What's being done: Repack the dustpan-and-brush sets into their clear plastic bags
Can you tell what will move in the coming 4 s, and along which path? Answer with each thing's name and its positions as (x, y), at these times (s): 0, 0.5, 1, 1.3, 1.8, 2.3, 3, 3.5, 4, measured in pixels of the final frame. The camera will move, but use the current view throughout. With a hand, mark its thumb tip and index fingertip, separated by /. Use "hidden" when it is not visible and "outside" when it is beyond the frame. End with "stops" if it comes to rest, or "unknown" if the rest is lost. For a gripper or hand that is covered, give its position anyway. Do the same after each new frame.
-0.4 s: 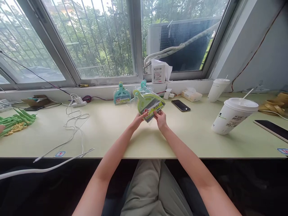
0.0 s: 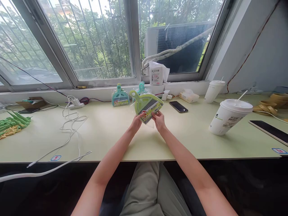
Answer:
green dustpan-and-brush set: (148, 106) (150, 105) (150, 105) (150, 105) (150, 104) (150, 105) (150, 106) (145, 107) (144, 110)
clear plastic bag: (148, 109) (149, 108) (150, 108) (150, 107) (151, 106) (150, 107) (150, 108) (144, 108) (141, 110)
left hand: (144, 112)/(146, 108) (147, 114)/(145, 110) (147, 114)/(144, 108) (147, 114)/(143, 108) (147, 114)/(143, 107) (147, 114)/(143, 108) (146, 115)/(144, 109) (141, 115)/(139, 108) (139, 116)/(139, 113)
right hand: (152, 111)/(153, 110) (153, 112)/(156, 110) (153, 112)/(155, 110) (153, 112)/(155, 110) (153, 112)/(155, 110) (153, 112)/(155, 110) (153, 112)/(154, 111) (158, 112)/(156, 113) (156, 112)/(153, 112)

